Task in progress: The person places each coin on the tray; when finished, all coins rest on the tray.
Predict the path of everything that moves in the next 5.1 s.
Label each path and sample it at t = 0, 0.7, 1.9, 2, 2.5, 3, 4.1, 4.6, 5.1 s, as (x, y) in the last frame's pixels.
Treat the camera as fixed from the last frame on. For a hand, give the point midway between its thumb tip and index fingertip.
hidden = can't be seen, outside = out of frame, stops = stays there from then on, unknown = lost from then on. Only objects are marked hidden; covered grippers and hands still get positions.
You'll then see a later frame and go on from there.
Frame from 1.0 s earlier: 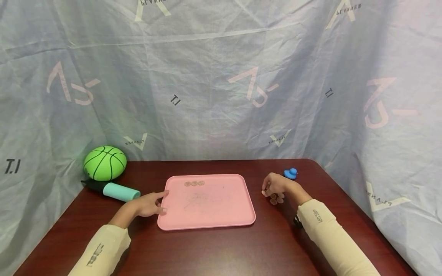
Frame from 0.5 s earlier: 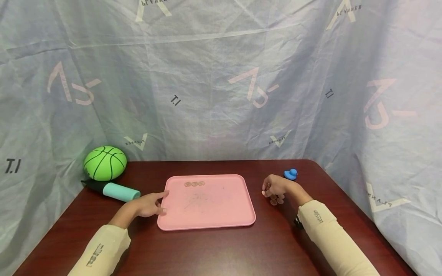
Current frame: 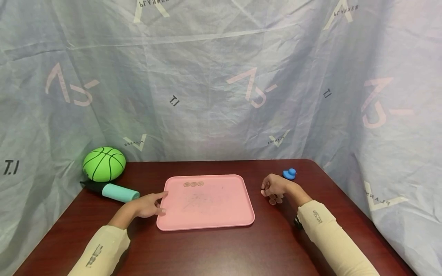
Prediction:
small round coin: (262, 192) (262, 190) (262, 191) (262, 190) (260, 191) (250, 184) (220, 185) (214, 184) (209, 184)
right hand: (265, 192) (265, 191) (265, 193) (265, 193) (263, 193) (252, 186) (223, 185) (216, 187) (212, 185)

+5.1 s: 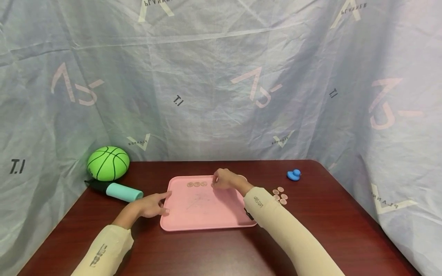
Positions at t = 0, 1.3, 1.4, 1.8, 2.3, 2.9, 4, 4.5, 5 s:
right hand: (216, 185) (217, 185) (219, 185) (228, 182) (248, 182) (274, 196) (278, 204) stops

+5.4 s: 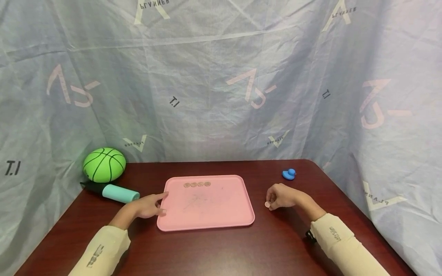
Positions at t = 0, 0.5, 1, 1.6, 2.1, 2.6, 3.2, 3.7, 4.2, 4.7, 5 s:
small round coin: (267, 205) (256, 196) (239, 189) (226, 187) (218, 187) (215, 185) stops
right hand: (271, 206) (259, 199) (241, 190) (228, 187) (221, 187) (218, 185) (217, 184) (227, 181) (243, 185) (262, 194) (269, 198)

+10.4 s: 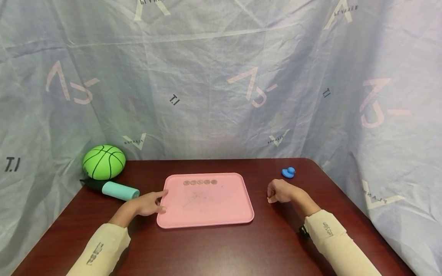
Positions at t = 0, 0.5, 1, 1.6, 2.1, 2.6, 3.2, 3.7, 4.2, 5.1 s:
small round coin: (269, 199) (268, 199) (267, 199) (267, 198) (268, 199) (267, 200) (252, 195) (233, 194) (218, 196) (207, 198)
right hand: (271, 200) (270, 198) (269, 197) (270, 199) (271, 201) (271, 203) (256, 197) (237, 194) (223, 195) (211, 198)

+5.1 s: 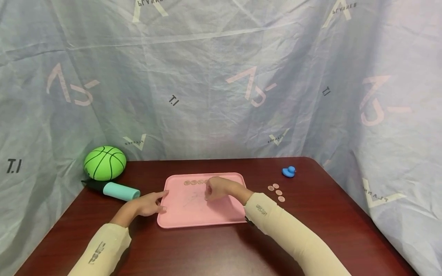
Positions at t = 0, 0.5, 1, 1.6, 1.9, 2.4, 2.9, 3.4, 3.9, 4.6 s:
small round coin: (207, 198) (193, 197) (188, 191) (188, 190) stops
right hand: (211, 198) (198, 197) (191, 193) (194, 193) (192, 191) (196, 189) (218, 182) (243, 183) (264, 187) (273, 189)

